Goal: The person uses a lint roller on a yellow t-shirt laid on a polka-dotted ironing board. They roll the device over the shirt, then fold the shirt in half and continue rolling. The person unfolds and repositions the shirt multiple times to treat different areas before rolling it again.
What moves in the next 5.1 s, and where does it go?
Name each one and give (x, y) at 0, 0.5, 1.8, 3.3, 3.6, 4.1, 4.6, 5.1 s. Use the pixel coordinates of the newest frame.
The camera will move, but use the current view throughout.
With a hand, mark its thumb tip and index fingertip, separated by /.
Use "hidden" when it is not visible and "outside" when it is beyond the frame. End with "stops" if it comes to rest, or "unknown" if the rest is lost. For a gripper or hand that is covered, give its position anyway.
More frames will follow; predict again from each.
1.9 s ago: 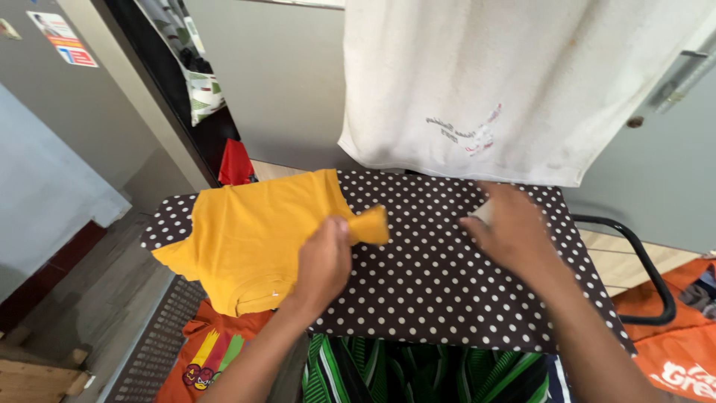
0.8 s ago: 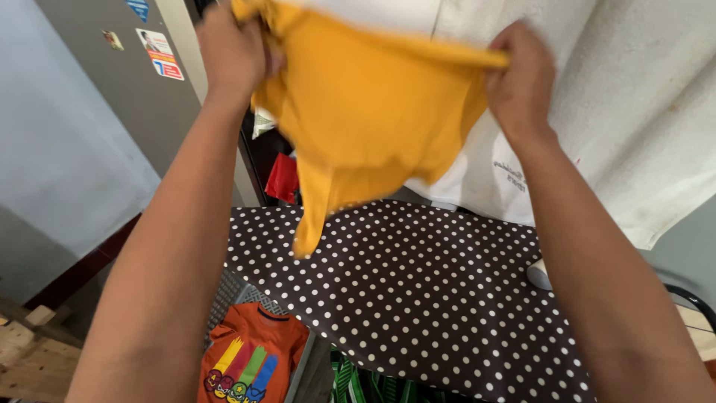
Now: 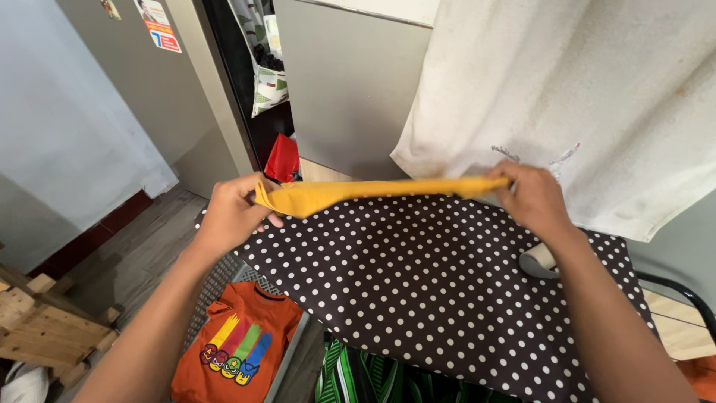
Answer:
yellow t-shirt: (375, 189) (377, 241) (377, 244) (371, 249) (366, 241) (364, 242) (367, 218) (378, 217)
gray-handled lint roller: (539, 262) (539, 262) (539, 262) (461, 275) (383, 261) (374, 250) (310, 241) (292, 240)
left hand: (273, 203)/(280, 196) (275, 311)/(267, 304) (395, 337)/(411, 305) (264, 279)/(277, 294) (259, 279)/(276, 286) (269, 282)/(280, 288) (267, 289)/(275, 293) (263, 290)/(279, 291)
right hand: (497, 186)/(486, 178) (506, 292)/(493, 284) (448, 284)/(451, 247) (471, 285)/(464, 269) (407, 279)/(402, 265) (416, 265)/(404, 248) (358, 253)/(347, 234) (347, 251)/(338, 232)

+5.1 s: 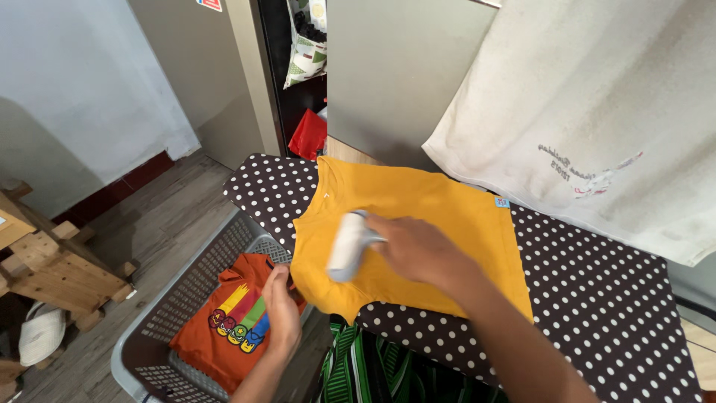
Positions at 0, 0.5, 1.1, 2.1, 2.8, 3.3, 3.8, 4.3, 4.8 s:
yellow t-shirt: (408, 213) (410, 223) (412, 227) (411, 236) (415, 241) (407, 230) (405, 238) (396, 248) (400, 249)
gray-handled lint roller: (352, 244) (322, 237) (381, 253) (313, 231) (322, 235) (389, 262) (374, 260) (464, 290) (459, 292)
left hand: (283, 272)/(298, 276) (269, 273)/(291, 275) (301, 236)/(290, 252) (255, 262)/(280, 267) (255, 257)/(283, 265) (291, 253)/(291, 268) (282, 238)/(279, 254) (279, 245)/(271, 252) (283, 254)/(288, 267)
right hand: (377, 246)/(369, 224) (348, 242)/(346, 224) (410, 264)/(406, 246) (336, 239)/(328, 227) (347, 248)/(342, 233) (416, 274)/(406, 255) (405, 273)/(396, 258) (492, 302)/(483, 287) (491, 308)/(481, 291)

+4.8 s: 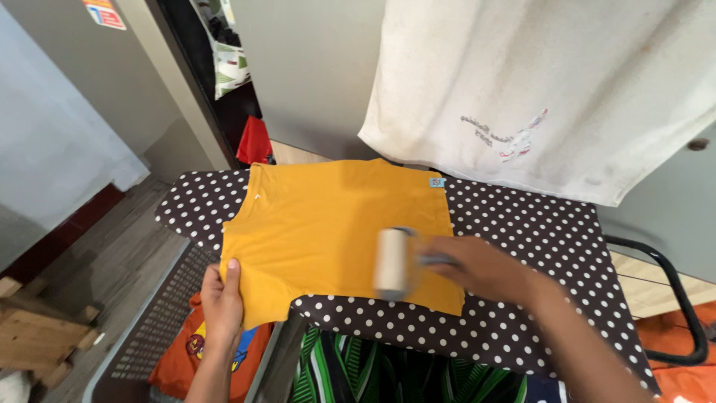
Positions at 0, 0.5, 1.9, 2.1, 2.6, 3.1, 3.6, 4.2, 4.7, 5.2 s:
yellow t-shirt: (338, 233) (338, 232) (331, 228) (333, 223) (341, 214) (343, 219) (344, 220) (333, 234) (337, 228) (335, 235)
gray-handled lint roller: (403, 262) (394, 259) (418, 260) (326, 242) (261, 229) (247, 228) (251, 227) (464, 276) (346, 250) (454, 233)
left hand: (230, 262)/(238, 273) (230, 260)/(238, 270) (215, 252)/(224, 261) (215, 253)/(227, 261) (187, 249)/(202, 251) (215, 216)/(211, 221) (211, 251)/(228, 260) (229, 251)/(225, 266) (238, 242)/(226, 256) (231, 245)/(227, 253)
right hand: (433, 271)/(423, 257) (423, 269)/(415, 256) (448, 270)/(436, 254) (354, 250)/(339, 232) (289, 237)/(276, 217) (273, 237)/(268, 221) (280, 237)/(270, 221) (489, 288)/(475, 269) (373, 262)/(363, 242) (478, 239)/(470, 226)

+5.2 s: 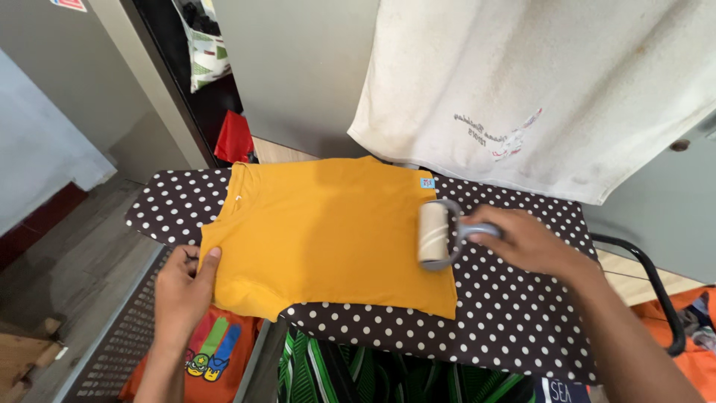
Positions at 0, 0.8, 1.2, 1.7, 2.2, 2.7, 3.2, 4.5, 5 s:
gray-handled lint roller: (447, 233) (422, 226) (308, 210) (432, 219) (294, 199) (430, 205) (259, 187) (435, 194) (267, 176)
left hand: (215, 251)/(211, 259) (197, 234)/(186, 233) (259, 189)/(249, 165) (265, 194)/(246, 164) (255, 181)/(248, 164) (253, 180)/(246, 163) (223, 163)/(235, 165) (245, 176)/(234, 165) (233, 174)/(230, 162)
right hand: (472, 239)/(464, 226) (445, 234)/(442, 224) (332, 217)/(325, 202) (454, 225)/(448, 213) (319, 208)/(308, 191) (452, 212)/(445, 200) (282, 194)/(277, 177) (454, 198)/(446, 184) (295, 182)/(286, 167)

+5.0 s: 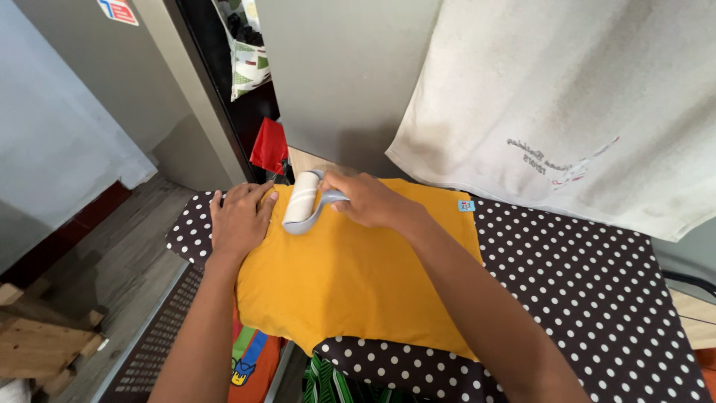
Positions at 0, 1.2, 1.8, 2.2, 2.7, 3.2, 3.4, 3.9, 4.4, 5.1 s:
gray-handled lint roller: (308, 201) (294, 202) (477, 219) (338, 199) (482, 224) (349, 190) (439, 200) (401, 196) (496, 212) (412, 233)
left hand: (273, 196)/(270, 183) (265, 195)/(268, 187) (279, 203)/(269, 193) (281, 202)/(270, 191) (285, 201)/(275, 190) (281, 201)/(270, 190) (282, 201)/(271, 190) (282, 201)/(272, 189) (281, 201)/(271, 190) (290, 207)/(272, 189)
right hand: (335, 209)/(327, 192) (318, 206)/(311, 190) (502, 226)/(491, 210) (360, 200)/(352, 188) (504, 226)/(494, 212) (370, 191)/(372, 180) (464, 201)/(460, 193) (427, 198)/(427, 187) (520, 217)/(517, 207) (440, 239)/(431, 223)

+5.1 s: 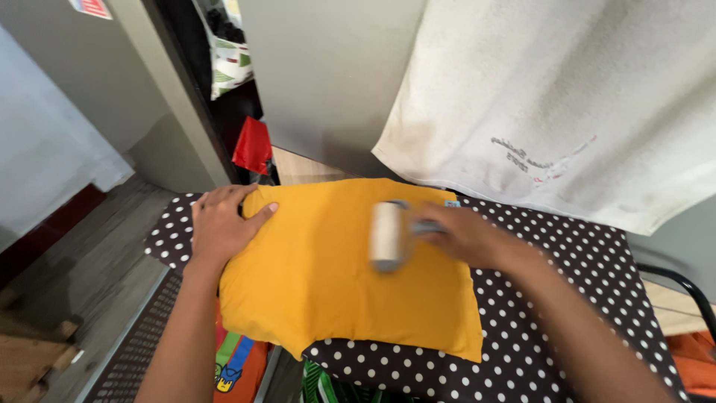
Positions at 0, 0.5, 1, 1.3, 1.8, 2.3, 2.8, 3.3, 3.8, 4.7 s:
gray-handled lint roller: (397, 233) (386, 232) (325, 222) (474, 252) (392, 236) (461, 269) (343, 267) (383, 266) (303, 266) (367, 315)
left hand: (273, 206)/(254, 188) (266, 204)/(254, 190) (252, 200)/(252, 192) (253, 198)/(252, 190) (252, 201)/(252, 193) (253, 198)/(251, 190) (221, 209)/(208, 214) (208, 283)/(226, 300) (208, 281)/(226, 299) (213, 285)/(226, 295)
right hand: (425, 239)/(416, 224) (415, 241)/(408, 224) (349, 226)/(339, 196) (500, 260)/(498, 245) (418, 243)/(416, 228) (492, 279)/(487, 262) (371, 270)/(363, 250) (412, 272)/(403, 254) (331, 269)/(317, 242) (398, 324)/(387, 296)

